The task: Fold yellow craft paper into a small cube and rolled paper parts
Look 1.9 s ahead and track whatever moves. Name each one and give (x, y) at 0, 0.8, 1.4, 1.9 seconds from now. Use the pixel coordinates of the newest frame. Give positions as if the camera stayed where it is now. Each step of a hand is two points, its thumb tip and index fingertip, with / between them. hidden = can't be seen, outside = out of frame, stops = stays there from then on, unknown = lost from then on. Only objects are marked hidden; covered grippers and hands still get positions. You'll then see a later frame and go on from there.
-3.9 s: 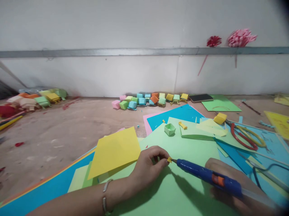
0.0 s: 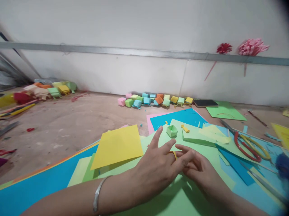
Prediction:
left hand: (174, 159)/(191, 151) (180, 165)/(195, 158) (182, 173)/(197, 159) (181, 169)/(198, 162)
right hand: (179, 163)/(176, 147) (191, 169)/(181, 140) (200, 168)/(183, 137) (180, 175)/(173, 147)

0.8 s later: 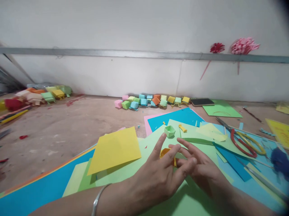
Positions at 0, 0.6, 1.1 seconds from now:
left hand: (177, 166)/(192, 157) (179, 173)/(194, 159) (178, 170)/(195, 162)
right hand: (188, 169)/(178, 140) (197, 167)/(180, 137) (177, 176)/(170, 148)

